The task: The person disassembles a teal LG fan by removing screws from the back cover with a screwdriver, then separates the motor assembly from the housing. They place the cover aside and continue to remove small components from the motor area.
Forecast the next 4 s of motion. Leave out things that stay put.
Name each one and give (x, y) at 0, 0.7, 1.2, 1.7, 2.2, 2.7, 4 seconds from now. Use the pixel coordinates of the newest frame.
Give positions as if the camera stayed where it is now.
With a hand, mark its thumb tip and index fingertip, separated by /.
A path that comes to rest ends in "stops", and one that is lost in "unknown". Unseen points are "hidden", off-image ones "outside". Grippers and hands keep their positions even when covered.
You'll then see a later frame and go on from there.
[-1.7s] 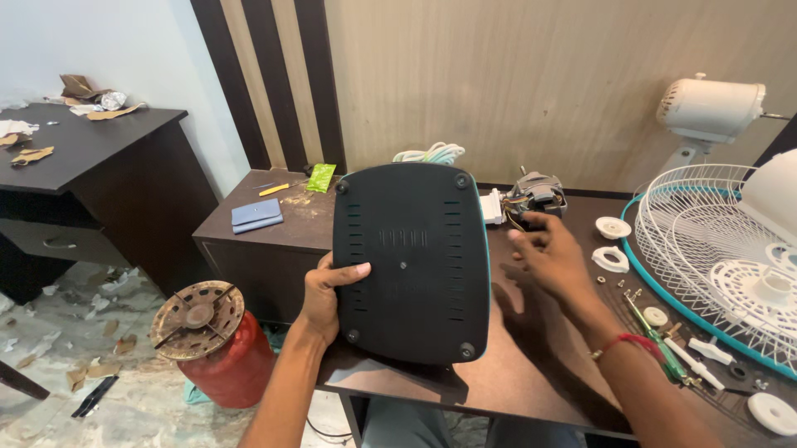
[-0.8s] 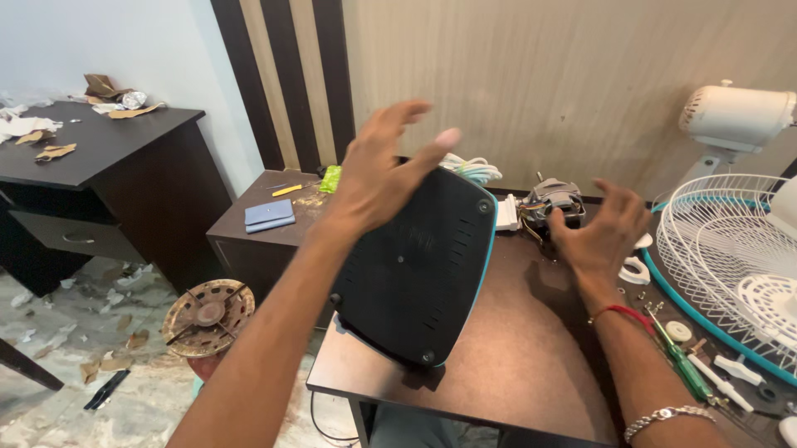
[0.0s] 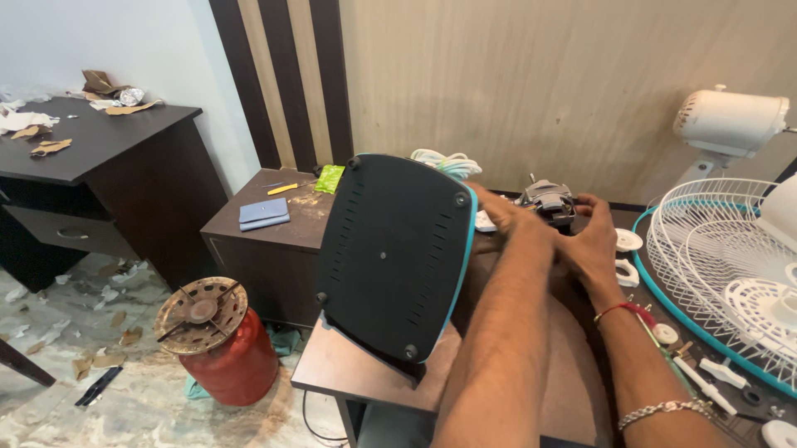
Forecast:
teal fan base with stand: (396, 255) (395, 252) (380, 252) (382, 251) (399, 196) (373, 218) (392, 146)
metal fan motor with white bracket: (549, 205) (552, 208) (551, 214) (571, 222) (608, 200) (595, 206) (594, 295)
left hand: (495, 236)/(492, 209) (449, 226)/(452, 202) (446, 230)/(451, 211) (467, 217)/(464, 210) (495, 190)/(487, 156) (480, 209)/(473, 200) (462, 236)/(493, 211)
right hand: (547, 227)/(588, 196) (538, 230)/(582, 188) (546, 235)/(575, 203) (570, 241)/(596, 205) (606, 222)/(624, 209) (595, 228)/(607, 221) (568, 314)/(642, 299)

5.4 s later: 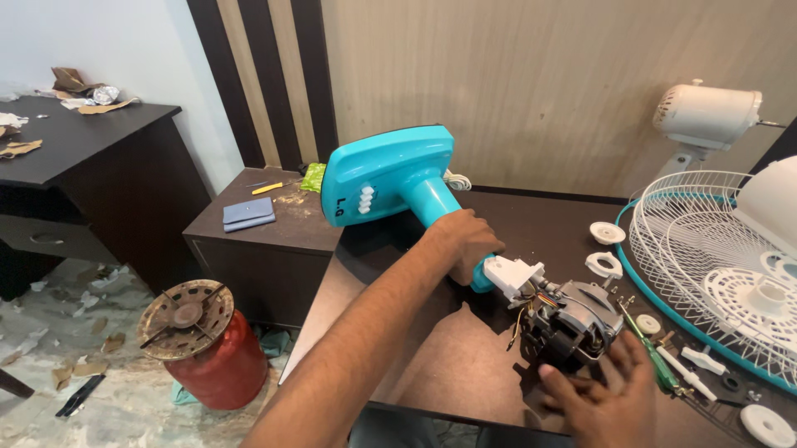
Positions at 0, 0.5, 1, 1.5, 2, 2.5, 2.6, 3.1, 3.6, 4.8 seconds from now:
metal fan motor with white bracket: (570, 324) (572, 324) (570, 322) (556, 321) (577, 316) (579, 307) (572, 300) (545, 273) (549, 268) (549, 268)
left hand: (456, 274)/(492, 252) (448, 273)/(488, 248) (451, 290)/(489, 246) (455, 287)/(493, 246) (465, 310)/(503, 269) (471, 326)/(503, 291) (475, 332)/(504, 300) (473, 327)/(495, 298) (485, 316)/(497, 287) (494, 251)/(501, 249)
right hand: (553, 364)/(631, 336) (552, 385)/(618, 271) (545, 378)/(602, 264) (526, 365)/(595, 275) (594, 396)/(612, 268) (587, 359)/(603, 266) (591, 352)/(589, 255) (585, 306)/(531, 235) (606, 295)/(607, 222) outside/(787, 406)

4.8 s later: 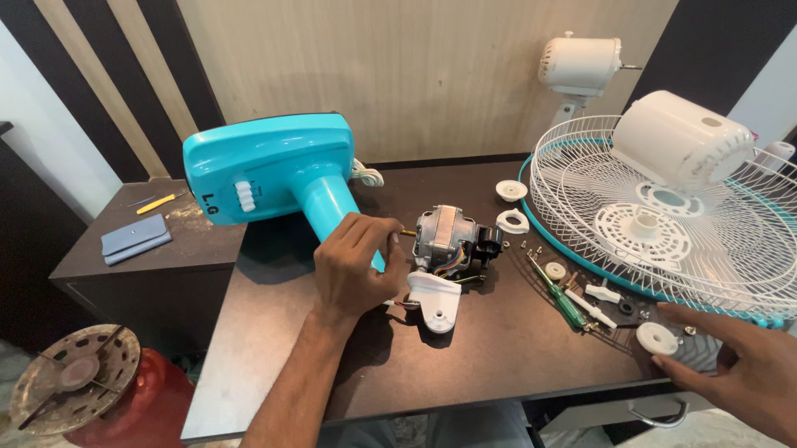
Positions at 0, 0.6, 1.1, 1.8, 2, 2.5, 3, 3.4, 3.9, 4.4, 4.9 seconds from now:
metal fan motor with white bracket: (450, 245) (450, 245) (450, 245) (450, 245) (450, 245) (450, 245) (452, 240) (450, 231) (440, 230) (434, 226) (431, 231)
white plastic gear wheel: (656, 339) (671, 325) (566, 309) (497, 270) (499, 268) (514, 258) (528, 242) (513, 228) (501, 233) (493, 230) (494, 234)
left hand: (391, 237)/(396, 234) (397, 240)/(400, 240) (401, 246)/(404, 244) (406, 259)/(412, 247) (407, 256)/(415, 245) (455, 342)/(456, 275) (446, 328)/(443, 275) (453, 301)/(441, 248) (456, 303)/(435, 246) (405, 274)/(411, 225) (405, 273)/(422, 248)
right hand: (659, 367)/(665, 313) (664, 347)/(679, 289) (567, 336)/(573, 286) (495, 274)/(504, 258) (499, 270)/(503, 258) (515, 267)/(523, 255) (521, 243)/(520, 227) (490, 244)/(500, 213) (481, 236)/(481, 217) (473, 230)/(472, 214) (473, 233)/(466, 223)

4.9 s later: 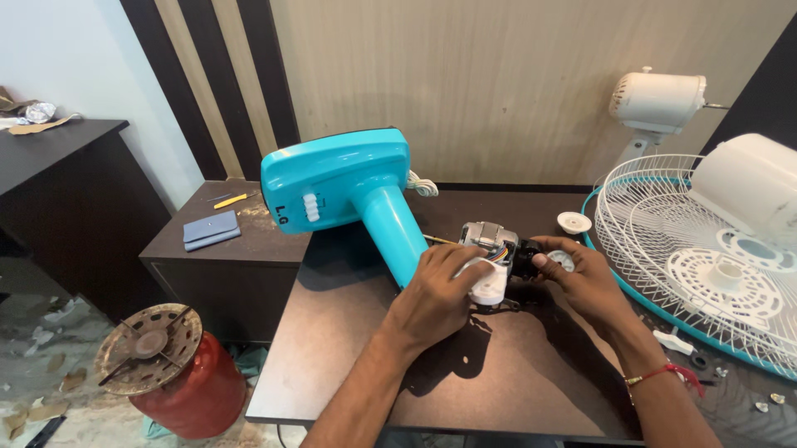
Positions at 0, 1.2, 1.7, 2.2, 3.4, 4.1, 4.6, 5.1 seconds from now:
white plastic gear wheel: (560, 261) (528, 291) (533, 278) (528, 277) (528, 268) (526, 268) (525, 273) (536, 279)
left hand: (465, 289)/(487, 266) (472, 273)/(486, 257) (475, 273)/(486, 258) (476, 276)/(485, 258) stops
right hand: (535, 259)/(527, 248) (541, 300)/(537, 291) (539, 293)/(539, 263) (538, 290)/(533, 268) (542, 272)/(564, 238) (540, 270)/(550, 241) (532, 280)/(541, 251) (548, 281)/(547, 250)

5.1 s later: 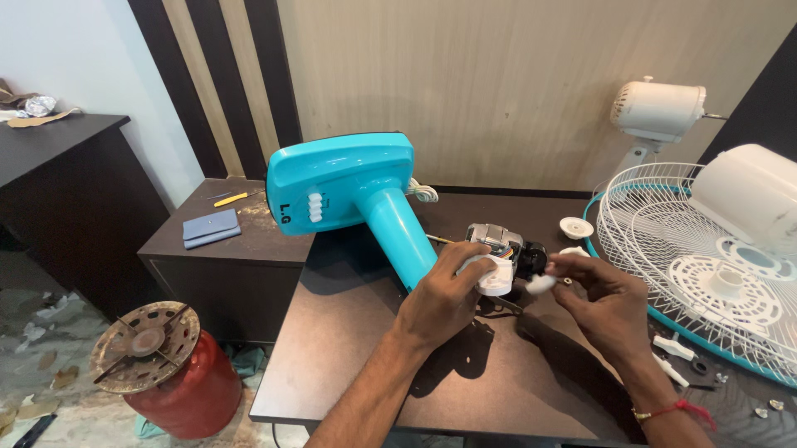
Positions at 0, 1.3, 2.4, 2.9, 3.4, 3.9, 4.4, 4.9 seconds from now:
white plastic gear wheel: (540, 284) (530, 280) (527, 287) (550, 281) (547, 282) (556, 273) (558, 273) (541, 278)
right hand: (552, 287)/(553, 256) (543, 293)/(543, 267) (537, 300)/(541, 290) (548, 292)/(553, 279) (547, 296)/(549, 277) (554, 287)/(558, 268) (554, 285)/(558, 267) (544, 287)/(545, 275)

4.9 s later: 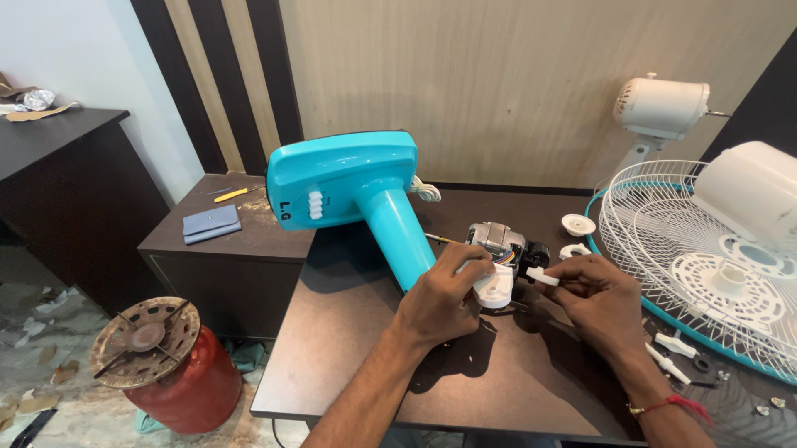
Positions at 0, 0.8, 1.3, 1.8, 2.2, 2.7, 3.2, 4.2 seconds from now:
white plastic gear wheel: (542, 276) (537, 272) (533, 274) (537, 278) (537, 275) (556, 280) (545, 293) (541, 281)
left hand: (474, 292)/(489, 271) (477, 292)/(491, 271) (478, 292)/(492, 271) (476, 294)/(493, 272) (478, 293)/(492, 271) (477, 293)/(493, 271) (477, 294)/(493, 272) (483, 324)/(506, 288)
right hand: (544, 285)/(545, 273) (537, 291)/(544, 250) (534, 289)/(544, 260) (542, 289)/(549, 270) (530, 296)/(547, 284) (551, 288)/(554, 271) (556, 300)/(549, 289) (541, 294)/(547, 269)

